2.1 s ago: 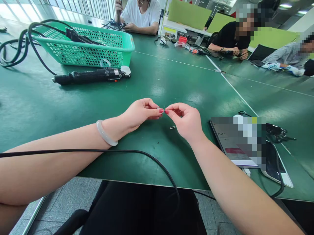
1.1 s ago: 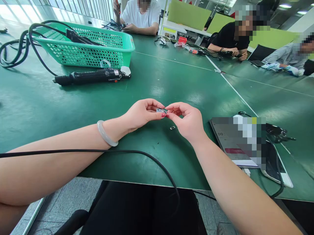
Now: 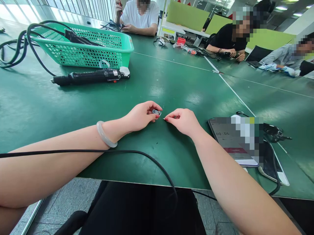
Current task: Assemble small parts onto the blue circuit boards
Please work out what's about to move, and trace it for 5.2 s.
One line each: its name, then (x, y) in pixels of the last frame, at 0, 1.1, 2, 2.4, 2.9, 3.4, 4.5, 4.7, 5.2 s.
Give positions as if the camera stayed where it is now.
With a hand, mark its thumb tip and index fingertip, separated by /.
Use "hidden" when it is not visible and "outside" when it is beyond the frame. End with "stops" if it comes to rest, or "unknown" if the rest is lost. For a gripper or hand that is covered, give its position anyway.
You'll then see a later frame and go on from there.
small rectangular metal frame: (164, 119) (163, 116) (160, 112) (159, 112) (160, 112) (159, 113) (162, 114) stops
right hand: (166, 118)/(165, 120) (168, 115)/(166, 118) (166, 112)/(162, 115) (166, 112)/(161, 114) (167, 112)/(161, 112) (165, 113)/(162, 116) (165, 116)/(161, 114) (165, 116)/(161, 114) (164, 118)/(160, 116)

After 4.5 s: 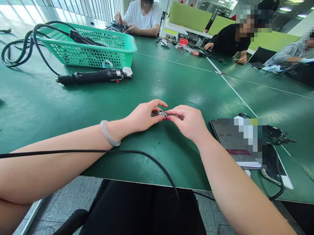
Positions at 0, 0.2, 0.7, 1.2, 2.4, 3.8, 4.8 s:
small blue circuit board: (162, 114) (162, 113) (162, 115) (165, 110) (149, 105) (92, 98) (155, 102)
small rectangular metal frame: (164, 114) (164, 114) (163, 115) (166, 110) hidden (162, 125) (162, 125)
left hand: (165, 118)/(166, 108) (165, 118)/(166, 108) (164, 119)/(165, 108) (161, 120)/(161, 105) (149, 109)/(151, 108) (85, 92)/(89, 91) (155, 100)/(161, 99)
right hand: (168, 116)/(164, 114) (167, 117)/(164, 114) (166, 119)/(162, 116) (168, 113)/(167, 111) (162, 113)/(162, 109) (167, 112)/(164, 111) (154, 119)/(153, 117)

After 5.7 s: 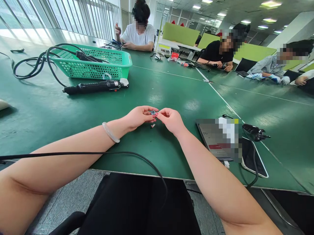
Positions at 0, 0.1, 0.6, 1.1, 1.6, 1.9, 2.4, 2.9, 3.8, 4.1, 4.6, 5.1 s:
left hand: (157, 118)/(159, 112) (157, 117)/(158, 112) (157, 120)/(161, 109) (157, 120)/(161, 110) (154, 113)/(156, 108) (151, 112)/(153, 109) (151, 112)/(152, 109) (151, 111)/(154, 108) (152, 113)/(154, 110) stops
right hand: (155, 114)/(158, 117) (155, 114)/(156, 116) (157, 113)/(158, 116) (157, 113)/(158, 117) (156, 114)/(158, 118) (152, 126)/(150, 126) (156, 122)/(155, 125) (160, 120)/(157, 125) (163, 118)/(159, 119) (163, 117)/(160, 117) (164, 117)/(158, 116) (161, 119)/(157, 117)

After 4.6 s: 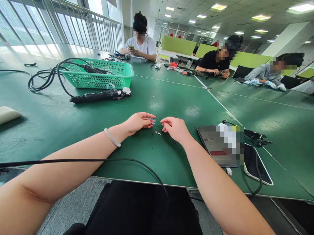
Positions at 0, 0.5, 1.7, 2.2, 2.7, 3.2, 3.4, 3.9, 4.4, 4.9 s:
tiny switch part: (156, 132) (156, 132) (156, 132) (156, 132) (156, 128) (156, 124) (156, 124) hidden hidden hidden
left hand: (154, 122)/(156, 118) (154, 122)/(155, 119) (156, 129)/(155, 121) (154, 127)/(155, 120) (155, 127)/(154, 120) (157, 125)/(159, 123) (159, 126)/(159, 123) (151, 120)/(152, 118) (155, 128)/(153, 121) (156, 132)/(155, 125)
right hand: (165, 124)/(160, 123) (162, 126)/(159, 123) (163, 125)/(158, 123) (160, 128)/(157, 128) (157, 129)/(156, 133) (160, 122)/(157, 126) (159, 122)/(156, 126) (159, 130)/(158, 130) (161, 124)/(159, 126) (157, 125)/(153, 128)

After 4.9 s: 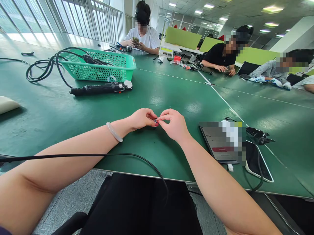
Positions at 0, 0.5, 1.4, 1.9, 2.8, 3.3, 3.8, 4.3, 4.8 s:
left hand: (158, 127)/(157, 120) (157, 122)/(155, 116) (160, 120)/(157, 116) (159, 120)/(158, 117) (156, 121)/(156, 116) (157, 121)/(156, 116) (157, 122)/(156, 116) (156, 123)/(155, 116) (156, 126)/(156, 118)
right hand: (159, 120)/(155, 122) (161, 118)/(157, 120) (160, 117)/(159, 118) (161, 117)/(158, 120) (165, 123)/(164, 125) (171, 119)/(166, 121) (165, 122)/(160, 123) (169, 124)/(166, 125) (168, 117)/(165, 120)

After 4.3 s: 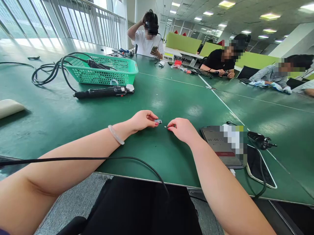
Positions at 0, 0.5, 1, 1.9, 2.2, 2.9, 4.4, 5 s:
small rectangular metal frame: (165, 127) (164, 122) (160, 125) (160, 124) (160, 125) (163, 123) (163, 120) (139, 121)
left hand: (158, 126)/(157, 120) (158, 129)/(158, 122) (159, 131)/(159, 124) (157, 129)/(159, 123) (158, 129)/(159, 123) (157, 126)/(158, 115) (162, 124)/(162, 116) (157, 119)/(159, 116)
right hand: (170, 127)/(167, 129) (169, 120)/(167, 124) (164, 123)/(161, 127) (163, 126)/(159, 122) (162, 126)/(159, 124) (165, 125)/(162, 124) (163, 123)/(162, 122) (159, 123)/(160, 122)

